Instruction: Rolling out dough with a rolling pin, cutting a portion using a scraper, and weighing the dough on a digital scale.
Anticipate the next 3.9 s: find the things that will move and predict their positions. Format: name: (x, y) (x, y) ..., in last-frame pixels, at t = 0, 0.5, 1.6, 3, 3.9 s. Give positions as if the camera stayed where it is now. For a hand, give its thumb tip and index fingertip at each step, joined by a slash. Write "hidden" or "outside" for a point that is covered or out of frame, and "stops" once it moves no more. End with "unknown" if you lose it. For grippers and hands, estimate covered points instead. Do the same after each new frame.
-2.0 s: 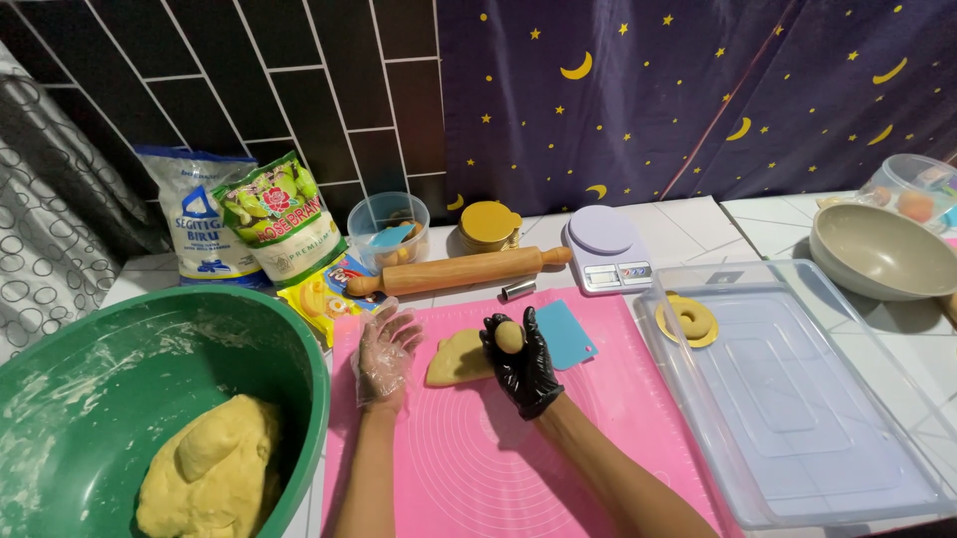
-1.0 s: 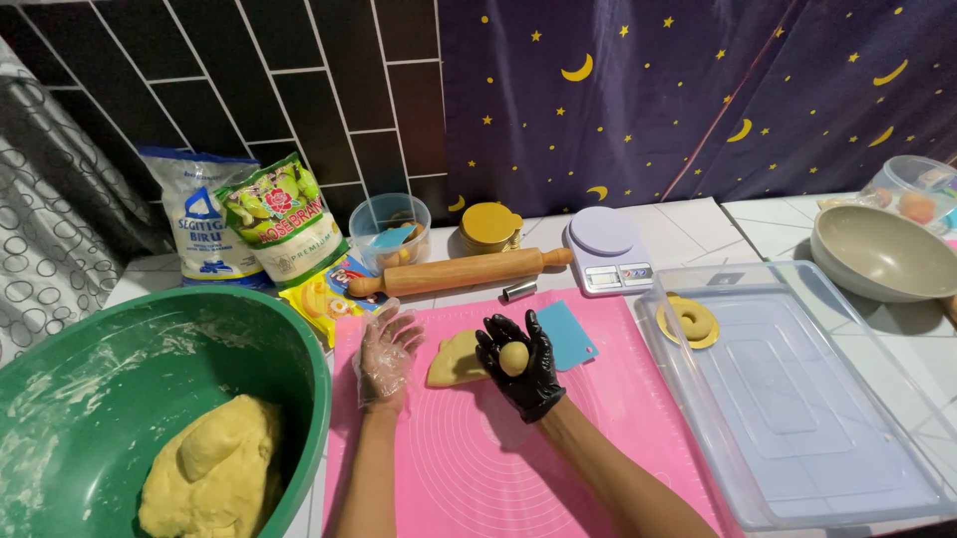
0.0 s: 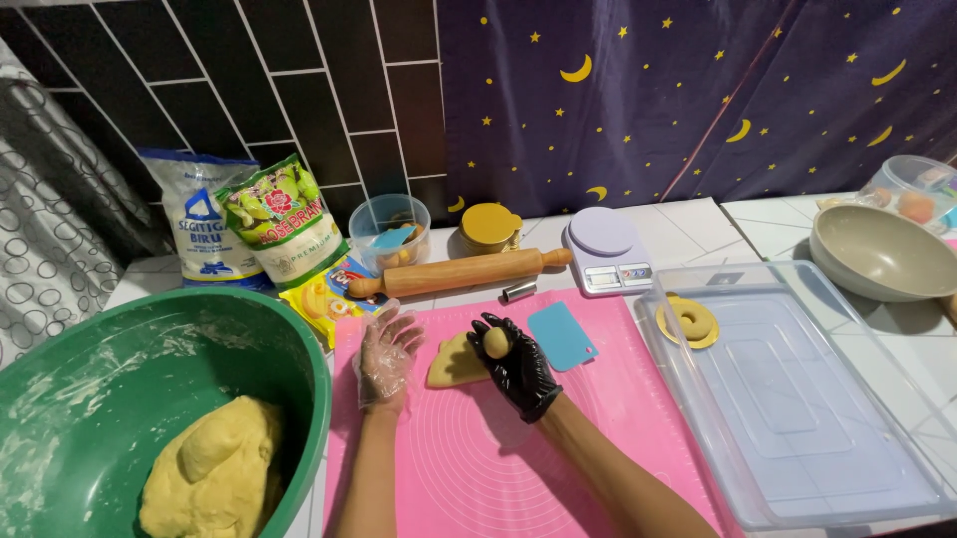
right hand: (509, 316)/(491, 320) (509, 314)/(498, 328) (483, 340)/(495, 321) (507, 317)/(491, 321) (480, 349)/(486, 326)

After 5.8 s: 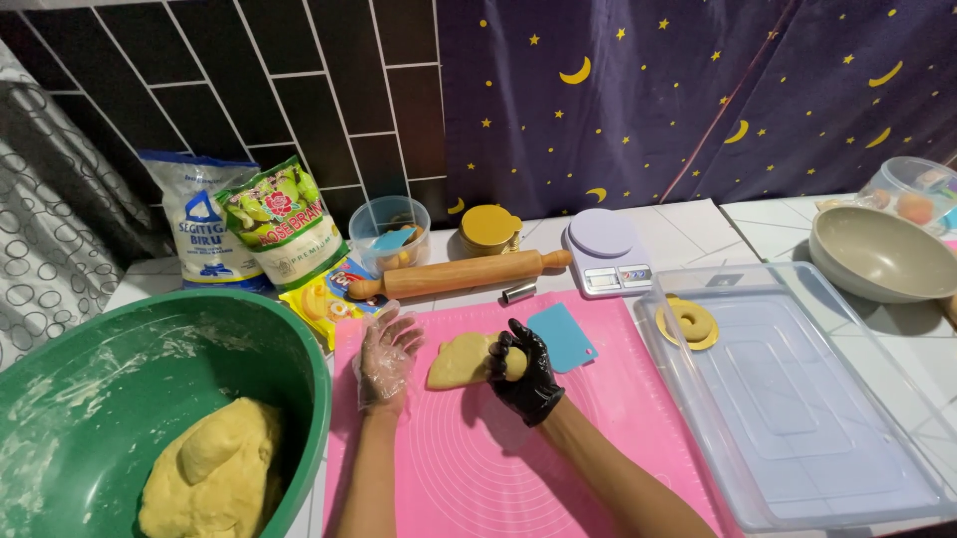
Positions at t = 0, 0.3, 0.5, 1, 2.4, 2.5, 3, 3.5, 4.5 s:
small yellow dough ball: (511, 363) (493, 341) (511, 355) (505, 354) (503, 349) (498, 357) (499, 352) (502, 342) (491, 344)
right hand: (511, 324)/(499, 336) (499, 320)/(481, 314) (508, 319)/(499, 325) (514, 314)/(501, 328) (513, 314)/(484, 322) (515, 313)/(489, 328) (492, 331)/(483, 316) (507, 314)/(485, 318) (504, 318)/(489, 329)

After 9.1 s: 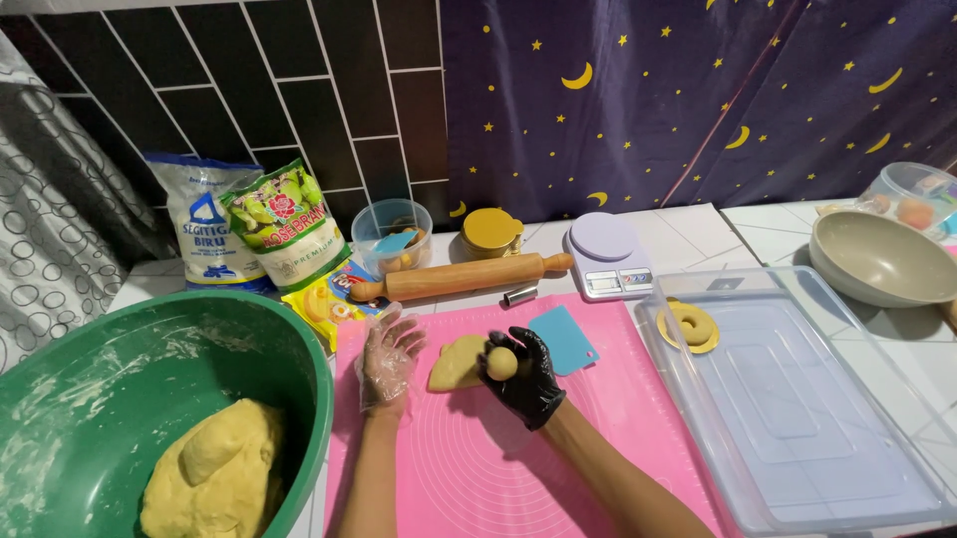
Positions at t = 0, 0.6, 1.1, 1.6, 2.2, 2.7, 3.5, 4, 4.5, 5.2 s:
small yellow dough ball: (501, 363) (494, 349) (494, 353) (499, 345) (501, 345) (501, 344) (492, 349) (498, 351) stops
right hand: (508, 326)/(496, 340) (501, 329)/(481, 320) (500, 338)/(497, 318) (513, 326)/(485, 320) stops

